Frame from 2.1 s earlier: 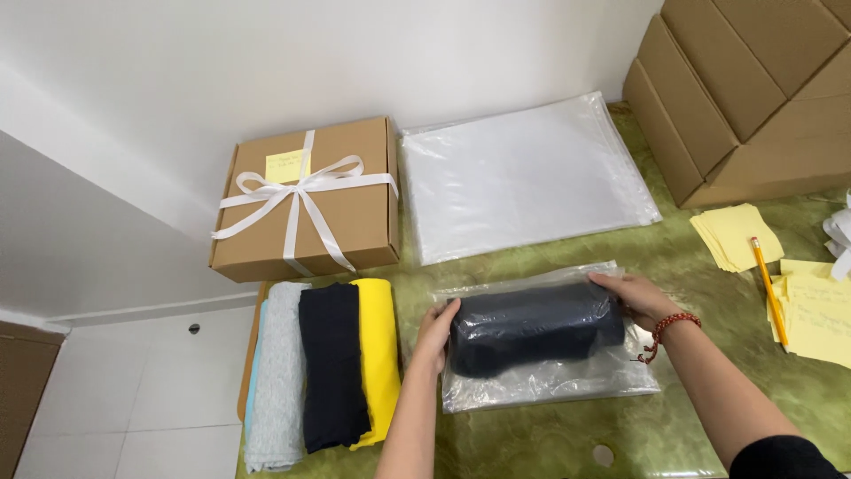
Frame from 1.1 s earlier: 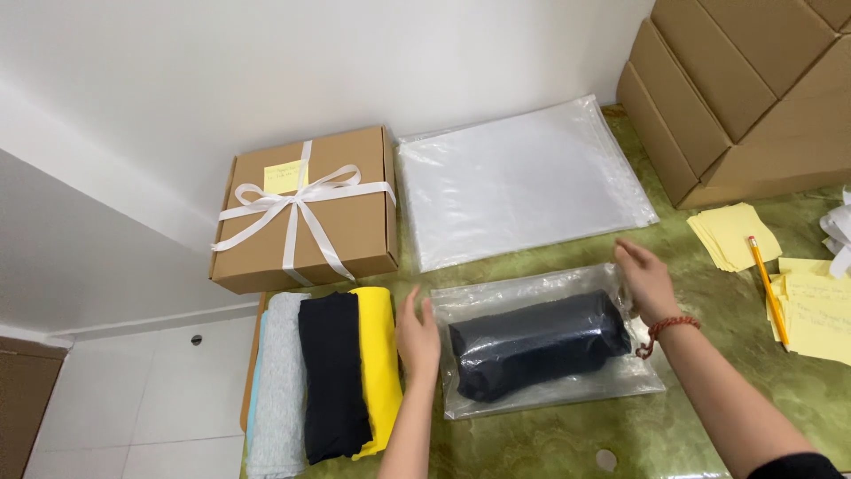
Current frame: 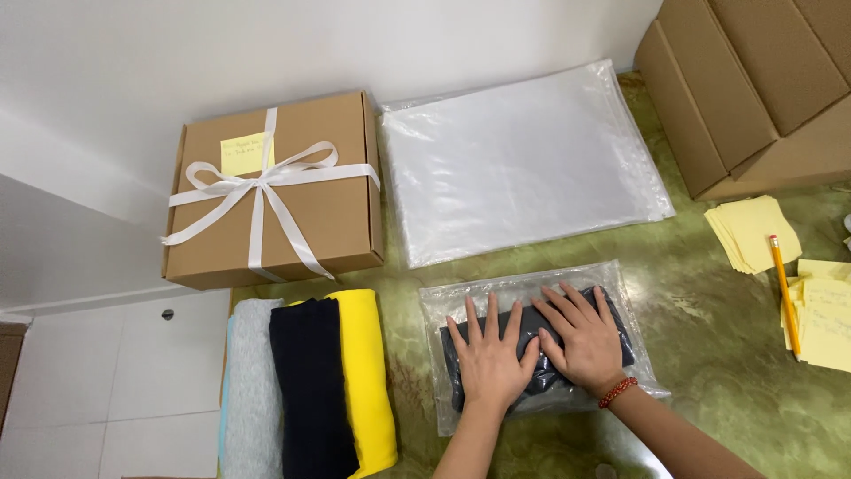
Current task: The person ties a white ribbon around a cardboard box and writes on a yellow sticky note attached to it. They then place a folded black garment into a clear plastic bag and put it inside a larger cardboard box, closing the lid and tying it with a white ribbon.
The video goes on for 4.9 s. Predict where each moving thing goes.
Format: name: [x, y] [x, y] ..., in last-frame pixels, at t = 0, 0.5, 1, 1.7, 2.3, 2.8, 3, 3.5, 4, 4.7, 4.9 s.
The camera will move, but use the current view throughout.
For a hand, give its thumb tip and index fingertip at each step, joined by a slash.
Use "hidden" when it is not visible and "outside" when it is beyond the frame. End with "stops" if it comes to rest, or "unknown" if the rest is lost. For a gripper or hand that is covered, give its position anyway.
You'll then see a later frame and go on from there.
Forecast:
black garment in clear plastic bag: [536, 346] [536, 340] [544, 356] [580, 396] stops
left hand: [537, 340]/[519, 301] [542, 331]/[524, 298] [544, 336]/[527, 306] [534, 334]/[555, 314] outside unknown
right hand: [539, 329]/[534, 301] [541, 323]/[535, 297] [541, 328]/[538, 301] [622, 323]/[621, 294] unknown

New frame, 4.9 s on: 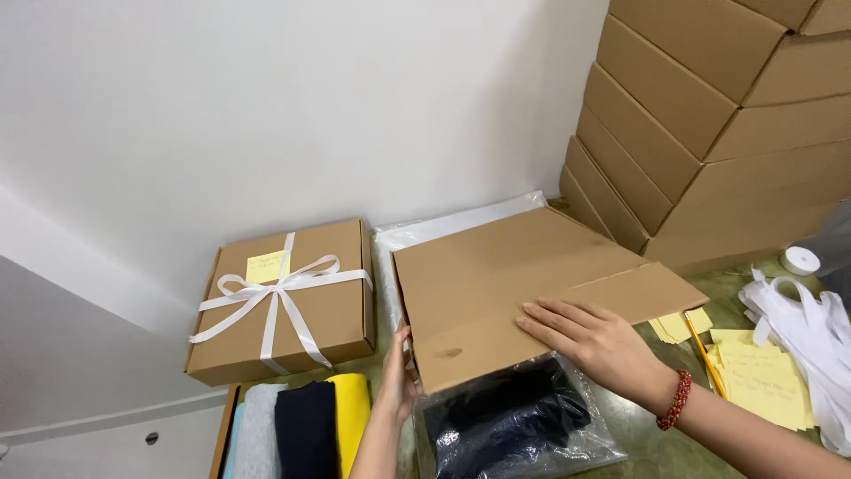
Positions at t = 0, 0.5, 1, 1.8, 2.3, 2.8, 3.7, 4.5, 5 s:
black garment in clear plastic bag: [508, 420] [508, 420] [508, 420] [521, 451] outside outside [509, 336] [517, 344] [507, 346]
plain brown cardboard mailer box: [529, 295] [510, 272] [502, 291] [502, 291] [502, 291] [502, 291] [502, 291] [499, 273] [513, 275]
left hand: [404, 331]/[409, 319] [400, 355]/[405, 351] [397, 419]/[393, 408] [458, 441]/[432, 449] outside outside [457, 332]/[445, 340] [463, 350]/[454, 346] [424, 346]/[409, 331]
right hand: [559, 335]/[519, 317] [488, 167]/[456, 148] [545, 266]/[544, 234] [603, 455]/[605, 460] outside outside/[667, 474] [560, 319]/[576, 299] [564, 217]/[570, 203] [621, 214]/[619, 229]

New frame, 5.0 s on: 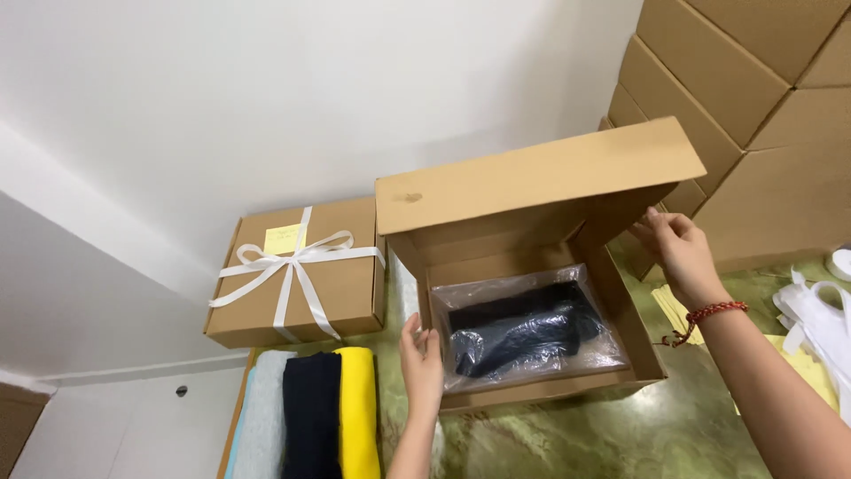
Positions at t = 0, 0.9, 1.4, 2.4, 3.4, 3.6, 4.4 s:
plain brown cardboard mailer box: [529, 266] [551, 349] [530, 321] [576, 310] [583, 328] [576, 323] [614, 423]
left hand: [431, 333]/[417, 316] [354, 402]/[405, 370] [438, 400]/[416, 369] [379, 344]/[412, 310] [415, 342]/[412, 315] [426, 347]/[401, 307] [415, 399]/[443, 405]
right hand: [653, 208]/[649, 224] [707, 344]/[738, 371] [671, 396]/[659, 387] [720, 264]/[714, 250] [763, 294]/[736, 259] [726, 309]/[744, 253] [817, 340]/[732, 330]

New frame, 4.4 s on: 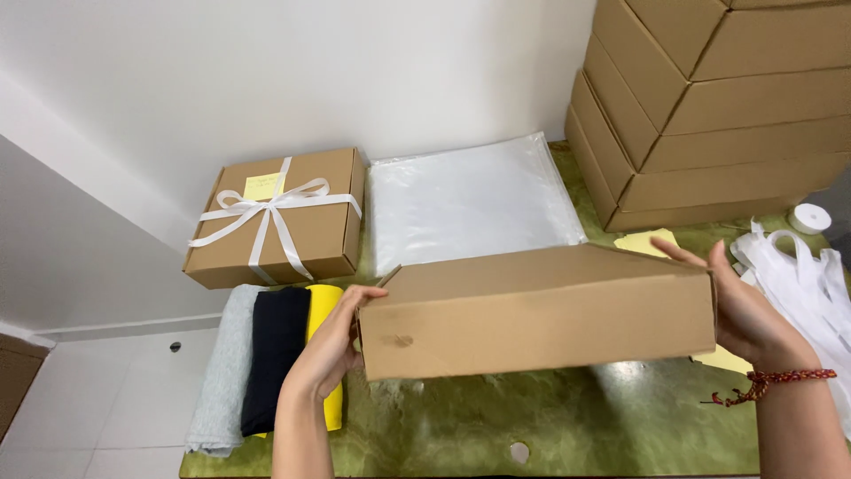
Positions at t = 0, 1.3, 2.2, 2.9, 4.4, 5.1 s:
plain brown cardboard mailer box: [535, 313] [478, 293] stops
long white ribbon strip: hidden hidden outside [705, 302] [411, 367] [515, 336]
left hand: [359, 292]/[385, 299] [477, 324]/[477, 296] [640, 374]/[652, 363] [709, 337]/[696, 271] unknown
right hand: [716, 234]/[654, 240] [657, 324]/[652, 306] outside [715, 351]/[705, 302] [592, 363]/[592, 357] [533, 377]/[542, 356]

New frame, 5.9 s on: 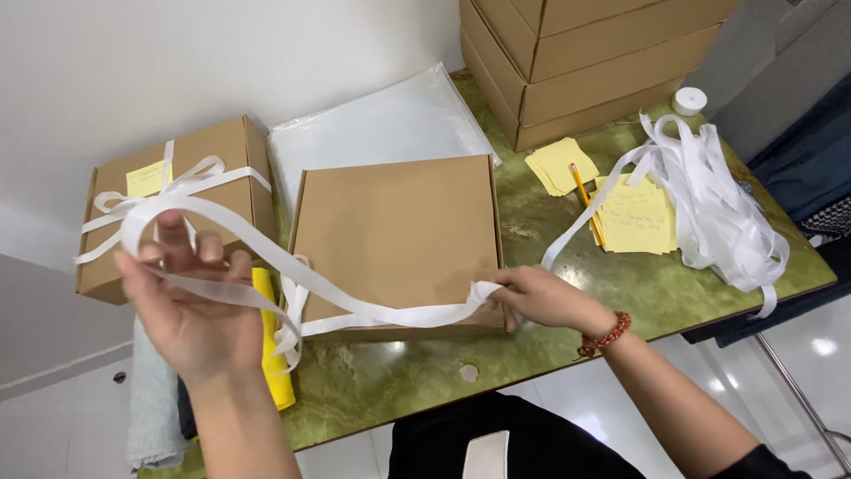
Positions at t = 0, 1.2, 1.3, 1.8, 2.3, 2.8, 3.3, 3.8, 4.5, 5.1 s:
plain brown cardboard mailer box: [396, 242] [396, 242] [396, 242] [396, 242] [396, 242] [396, 242] [396, 242] [398, 249] [444, 282] [407, 176]
long white ribbon strip: [352, 305] [335, 308] [326, 318] [449, 318] [407, 275] [402, 265] [399, 250] [404, 256] [441, 269] [276, 296]
left hand: [128, 259]/[166, 254] [137, 326]/[172, 344] [172, 336]/[205, 352] [437, 321]/[438, 336] [394, 284]/[396, 293] [288, 282]/[275, 303] [291, 250]/[286, 265] [289, 260]/[300, 271] [299, 315]/[303, 325] [275, 271]/[290, 268]
right hand: [494, 293]/[490, 312] [528, 349]/[517, 356] [539, 378]/[506, 361] [458, 255]/[420, 258] [423, 237]/[425, 287] [519, 248]/[533, 263] [500, 243]/[511, 252] [508, 243]/[507, 253] [576, 244]/[565, 242] [546, 159]/[540, 163]

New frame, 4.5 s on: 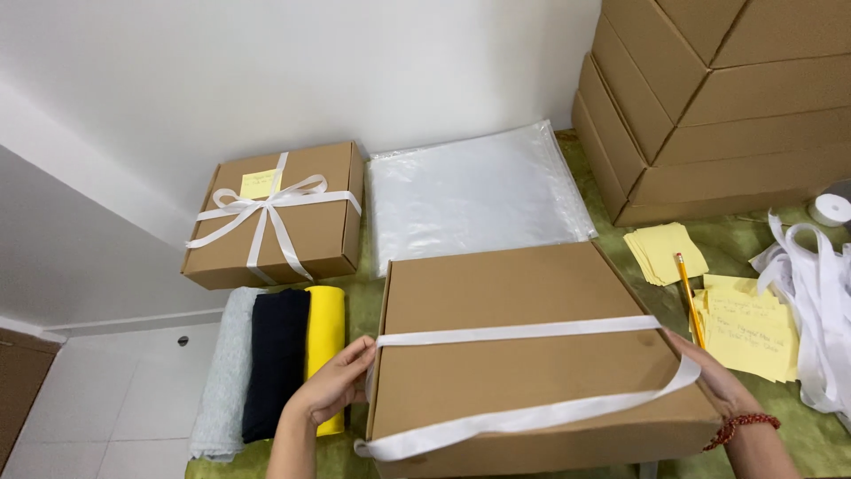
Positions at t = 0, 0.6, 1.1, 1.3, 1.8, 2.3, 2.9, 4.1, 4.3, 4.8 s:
plain brown cardboard mailer box: [525, 353] [520, 246] [508, 238] stops
long white ribbon strip: [519, 331] [360, 325] [385, 292] [389, 295] [437, 301] [498, 314] [496, 334] [522, 341] [517, 339] [478, 335]
left hand: [375, 348]/[376, 358] [365, 302]/[377, 300] [370, 296]/[384, 297] [387, 315]/[397, 314] [490, 326]/[494, 314] [544, 334]/[544, 334] [565, 374]/[555, 358] [493, 323]/[505, 314] [504, 325]/[507, 317] [528, 359]/[528, 352]
right hand: [672, 338]/[656, 331] [662, 246]/[653, 249] [644, 257]/[634, 256] [629, 282]/[629, 280] [601, 310]/[609, 301] [577, 330]/[575, 312] [543, 352]/[542, 351] [566, 362]/[561, 353] [581, 351]/[578, 338] [585, 314]/[582, 289]

